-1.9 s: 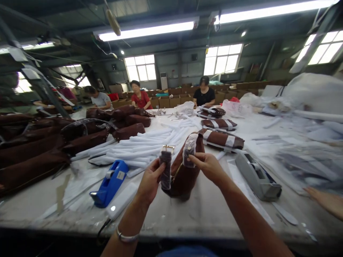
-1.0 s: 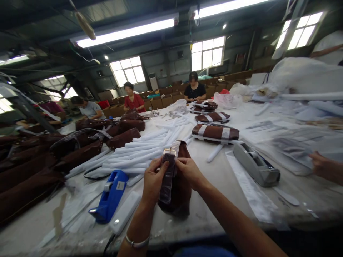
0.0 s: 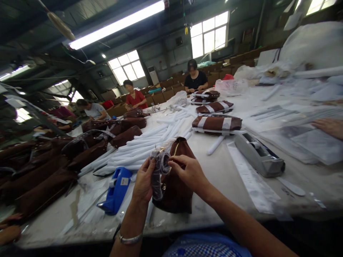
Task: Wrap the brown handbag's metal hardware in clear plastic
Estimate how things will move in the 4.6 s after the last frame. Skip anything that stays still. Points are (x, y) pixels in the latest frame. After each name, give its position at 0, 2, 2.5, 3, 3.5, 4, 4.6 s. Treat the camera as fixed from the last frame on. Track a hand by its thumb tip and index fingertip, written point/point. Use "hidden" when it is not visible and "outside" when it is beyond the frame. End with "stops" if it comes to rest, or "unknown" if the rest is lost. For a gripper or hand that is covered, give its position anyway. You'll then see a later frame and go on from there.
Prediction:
brown leather handbag with buckled strap: (175, 178) hidden hidden (143, 174) (159, 178) (175, 168) (173, 171)
tan paper strip: (74, 214) (74, 214) (74, 214) (118, 201) (163, 188) (209, 175) (199, 163)
right hand: (168, 163)/(166, 161) (73, 213)/(67, 219) (77, 222)/(72, 230) (46, 181)/(41, 181) (184, 145)/(182, 139) (217, 178)/(215, 172) (208, 170)/(206, 168)

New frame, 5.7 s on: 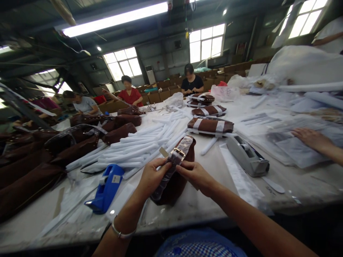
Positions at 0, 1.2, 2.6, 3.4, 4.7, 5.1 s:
brown leather handbag with buckled strap: (174, 171) (173, 172) (177, 168) (180, 162) (180, 173) (179, 174)
tan paper strip: (168, 157) (168, 165) (174, 168) (171, 161) (172, 167) (170, 167)
left hand: (173, 164)/(175, 161) (171, 163)/(168, 161) (166, 173)/(170, 165) (165, 174)/(167, 154) (178, 167)/(172, 162) (176, 168)/(171, 162)
right hand: (176, 167)/(171, 164) (183, 166)/(175, 164) (175, 169)/(175, 169) (174, 166)/(172, 163) (258, 151)/(258, 153) (264, 167)/(265, 170)

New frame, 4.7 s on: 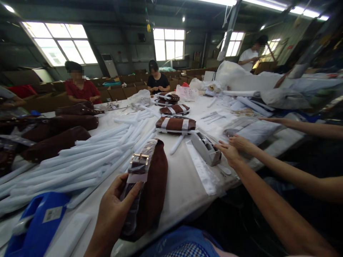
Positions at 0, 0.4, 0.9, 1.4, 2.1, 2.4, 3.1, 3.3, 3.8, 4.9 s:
brown leather handbag with buckled strap: (146, 186) (145, 187) (144, 188) (139, 192) (140, 192) (140, 193) (139, 194) (140, 191) (138, 194) (137, 186)
tan paper strip: (137, 178) (136, 178) (138, 178) (135, 181) (139, 183) (139, 183) (142, 186) (142, 184) (137, 184) hidden
piece of clear tape: hidden (220, 162) (187, 166) (141, 179) (147, 183) (147, 183) hidden hidden hidden hidden
left hand: (142, 181)/(136, 174) (140, 182)/(134, 174) (140, 183)/(136, 175) (139, 186)/(136, 179) (141, 189)/(139, 178) (140, 189)/(138, 179) (145, 195)/(142, 182) (143, 194)/(140, 181) (140, 190)/(137, 176) (118, 215)/(89, 209)
right hand: (214, 144)/(214, 146) (219, 157)/(220, 160) (190, 169)/(188, 169) (143, 183)/(144, 185) (149, 186)/(146, 190) (149, 185)/(143, 185) unknown

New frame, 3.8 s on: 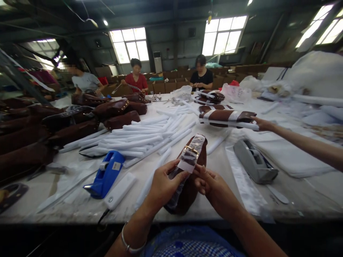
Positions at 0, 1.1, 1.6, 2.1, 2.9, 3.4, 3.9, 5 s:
brown leather handbag with buckled strap: (186, 175) (177, 169) (190, 176) (189, 172) (185, 169) (187, 166) (188, 167) (185, 163)
left hand: (189, 172)/(185, 161) (164, 185)/(144, 172) (150, 159)/(146, 157) (159, 169)/(149, 164) (182, 192)/(186, 172) (176, 182)/(184, 165) (171, 180)/(182, 173) (181, 186)/(182, 181)
right hand: (199, 167)/(189, 166) (202, 154)/(202, 149) (223, 166)/(218, 161) (217, 175)/(216, 163) (206, 181)/(199, 165) (201, 183)/(193, 165) (204, 177)/(194, 174) (184, 176)/(178, 167)

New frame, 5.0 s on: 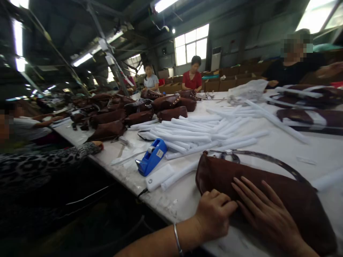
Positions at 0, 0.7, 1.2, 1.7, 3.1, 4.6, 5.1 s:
brown leather handbag with buckled strap: (260, 196) (260, 196) (260, 196) (260, 196) (260, 196) (242, 164) (251, 211)
left hand: (231, 214)/(235, 207) (242, 198)/(241, 179) (238, 189)/(240, 175) (237, 187)/(238, 173) (255, 188)/(259, 172) (252, 190)/(254, 184) (251, 253)/(247, 224)

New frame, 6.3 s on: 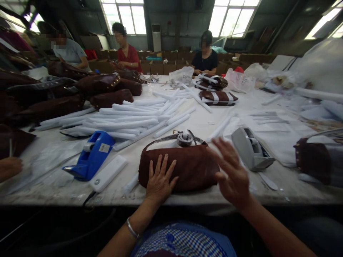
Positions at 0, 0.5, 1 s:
right hand: (215, 178)/(212, 154) (181, 172)/(180, 157) (178, 168)/(176, 154)

